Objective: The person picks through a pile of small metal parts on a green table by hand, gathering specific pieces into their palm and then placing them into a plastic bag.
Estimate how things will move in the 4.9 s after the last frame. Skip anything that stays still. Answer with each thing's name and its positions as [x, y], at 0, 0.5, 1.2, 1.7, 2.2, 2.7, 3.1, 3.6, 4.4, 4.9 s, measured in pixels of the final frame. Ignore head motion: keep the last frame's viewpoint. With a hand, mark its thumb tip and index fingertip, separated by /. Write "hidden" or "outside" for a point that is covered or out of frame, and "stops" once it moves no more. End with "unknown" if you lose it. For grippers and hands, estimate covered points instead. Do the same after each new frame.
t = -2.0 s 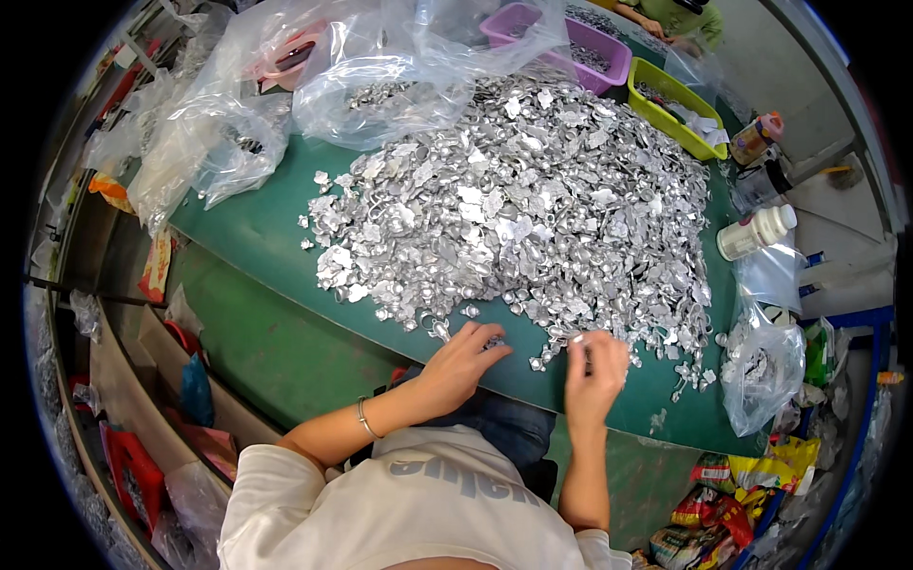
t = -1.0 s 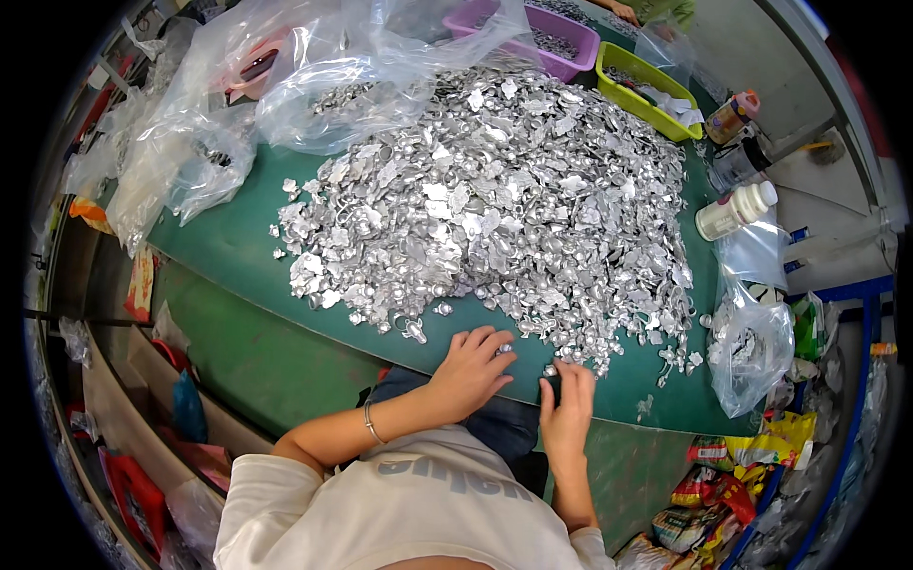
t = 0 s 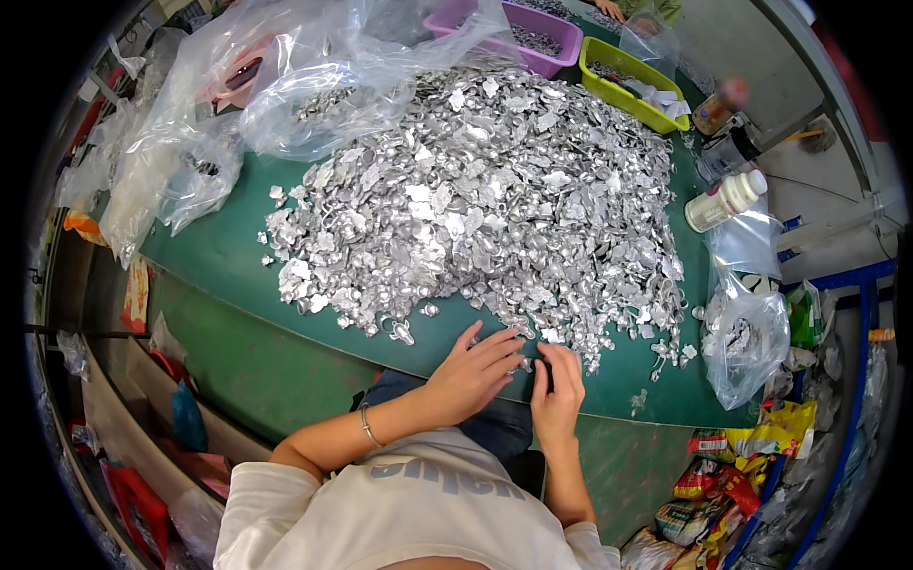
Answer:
handful of small silver metal parts: [514, 362] [491, 353] [494, 354] [486, 358] [500, 362] [466, 361] [441, 401] [427, 416] hidden hidden
left hand: [505, 383]/[525, 356] [513, 389]/[528, 367] [503, 375]/[510, 363] [467, 324]/[485, 303] [496, 351]/[504, 340] [455, 377]/[488, 397] [447, 362]/[482, 377] [437, 391]/[451, 404] [333, 185]/[348, 168] [416, 343]/[404, 316]
right hand: [537, 363]/[539, 344] [544, 338]/[541, 328] [553, 331]/[559, 329] [512, 340]/[524, 333] [560, 339]/[571, 323] [461, 388]/[455, 342] [447, 427]/[435, 402] [516, 372]/[508, 365] [507, 363]/[503, 355] [441, 330]/[447, 317]

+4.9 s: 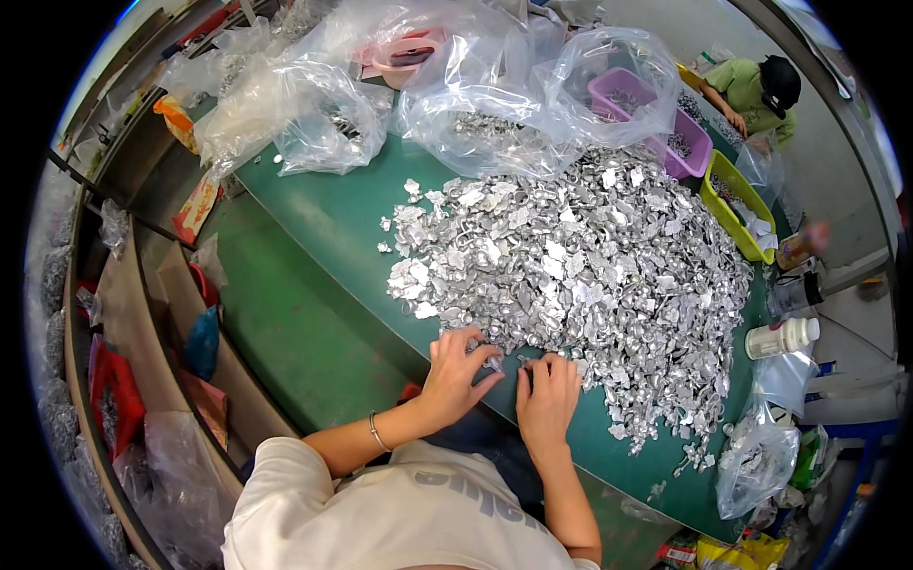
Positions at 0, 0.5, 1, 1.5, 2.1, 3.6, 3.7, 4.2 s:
left hand: [495, 378]/[497, 352] [489, 367]/[495, 345] [505, 380]/[515, 365] [498, 373]/[513, 363] [501, 379]/[510, 354] [542, 416]/[563, 391] [547, 428]/[571, 412] [541, 427]/[576, 408]
right hand: [522, 374]/[532, 365] [530, 378]/[533, 369] [556, 345]/[557, 324] [585, 378]/[595, 369] [547, 404]/[551, 391] [567, 422]/[579, 414] [602, 391]/[613, 386] [604, 411]/[616, 404]

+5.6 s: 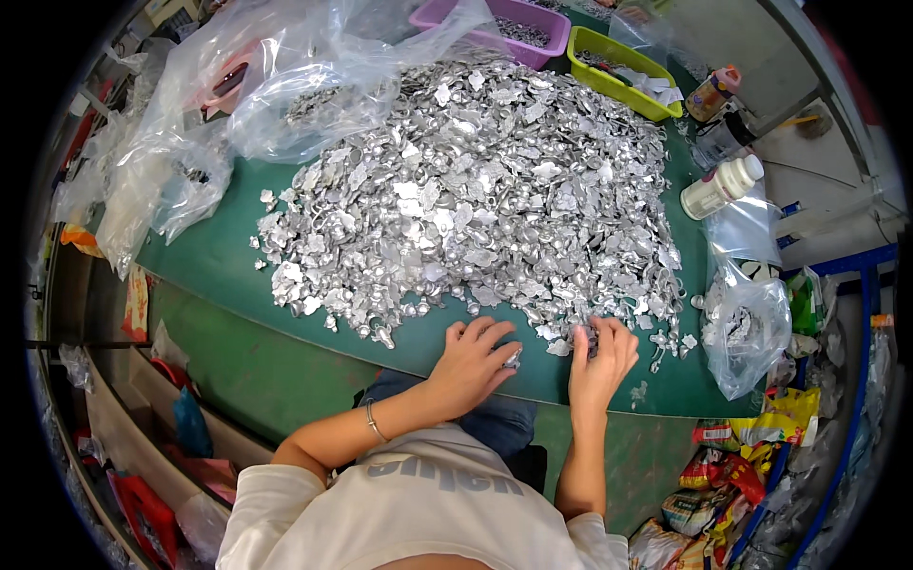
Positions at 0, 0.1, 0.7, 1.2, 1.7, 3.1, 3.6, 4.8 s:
handful of small silver metal parts: [509, 359] [511, 358] [505, 354] [485, 345] [503, 360] [493, 351] stops
left hand: [504, 375]/[519, 347] [505, 373]/[519, 347] [505, 381]/[518, 354] [509, 382]/[524, 358] [507, 384]/[512, 347] [520, 380]/[532, 357] [487, 350]/[496, 325] [440, 370]/[446, 351]
right hand: [577, 334]/[590, 324] [585, 330]/[597, 320] [577, 363]/[583, 358] [529, 300]/[536, 289] [520, 342]/[523, 331] [509, 280]/[499, 261] [502, 295]/[499, 274] [559, 353]/[558, 345]

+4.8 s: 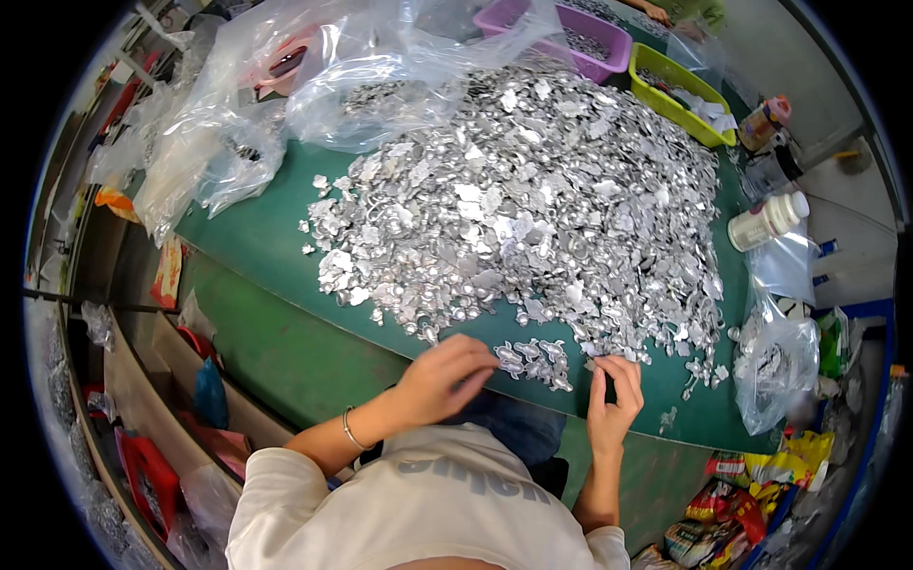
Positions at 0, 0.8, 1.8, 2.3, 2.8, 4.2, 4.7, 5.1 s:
handful of small silver metal parts: [534, 362] [524, 363] hidden hidden hidden [477, 353] [536, 354] [573, 354]
left hand: [480, 374]/[489, 356] [489, 350]/[498, 305] [579, 364]/[591, 339] [580, 362]/[583, 344] [539, 389]/[551, 397] [490, 305]/[505, 312] [564, 352]/[587, 323] outside
right hand: [597, 370]/[597, 362] [483, 369]/[508, 321] [462, 289]/[473, 277] [446, 301]/[459, 290] [497, 418]/[496, 386] [550, 335]/[545, 302] [559, 300]/[533, 278] [588, 318]/[581, 308]

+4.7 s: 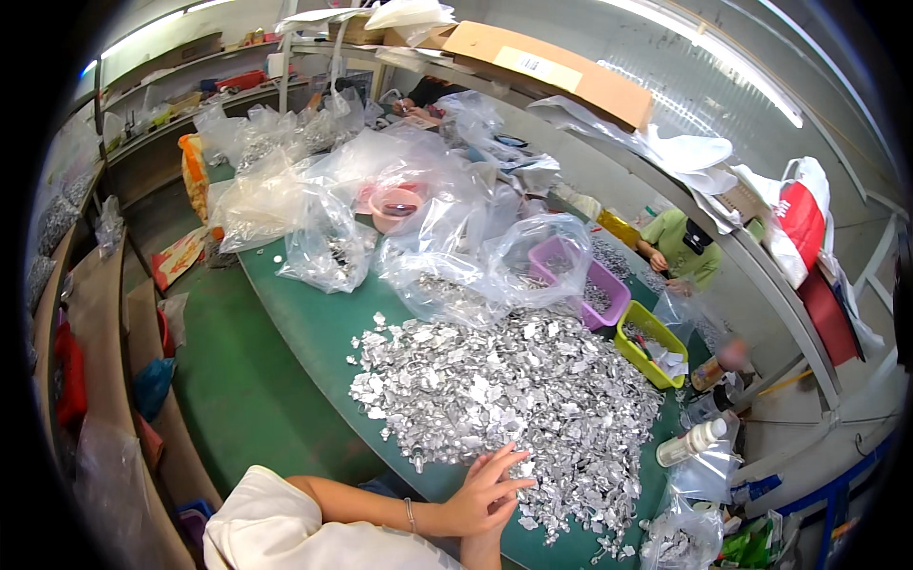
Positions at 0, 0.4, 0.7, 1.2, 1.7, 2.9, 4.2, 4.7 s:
handful of small silver metal parts: [493, 496] [513, 505] [510, 516] [507, 530] [506, 531] [507, 521] [527, 550] [511, 548]
clear plastic bag: [599, 131] [599, 131] [606, 129] [602, 127] [624, 135] [738, 236] [529, 462] [527, 455]
left hand: [512, 500]/[535, 482] [612, 286]/[635, 249] [682, 169]/[684, 157] [672, 161]/[674, 156] [728, 126]/[738, 129] unknown
right hand: [511, 475]/[497, 454] [529, 492]/[526, 484] [520, 502]/[518, 498] [517, 518]/[512, 512] [516, 520]/[512, 514] [522, 507]/[518, 500] [548, 523]/[546, 512] [524, 524]/[519, 517]

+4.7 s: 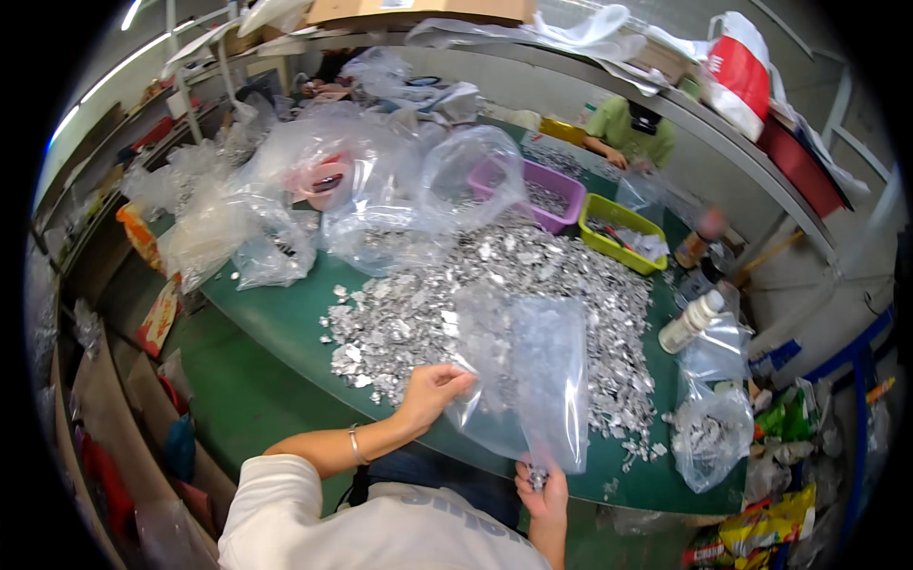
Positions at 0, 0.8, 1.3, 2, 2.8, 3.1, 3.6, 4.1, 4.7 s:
handful of small silver metal parts: [536, 477] [560, 484] [549, 466] [573, 476] [550, 432] [513, 425] [546, 431] [547, 432] [534, 432]
clear plastic bag: [522, 378] [492, 348] [492, 343] [511, 349] [514, 376] [537, 411] [529, 413] [537, 415] [509, 420]
left hand: [469, 379]/[475, 380] [542, 459]/[537, 443] [517, 452]/[533, 452] [525, 476]/[542, 481] [559, 503]/[557, 507] [580, 512]/[580, 516] [501, 378]/[510, 385] [484, 431]/[495, 411] [434, 344]/[447, 359]
right hand: [542, 449]/[534, 443] [570, 470]/[553, 448] [527, 457]/[528, 440] [563, 458]/[549, 444] [536, 405]/[513, 386] [494, 404]/[479, 390] [548, 445]/[552, 404] [639, 428]/[626, 431] [596, 454]/[600, 429]

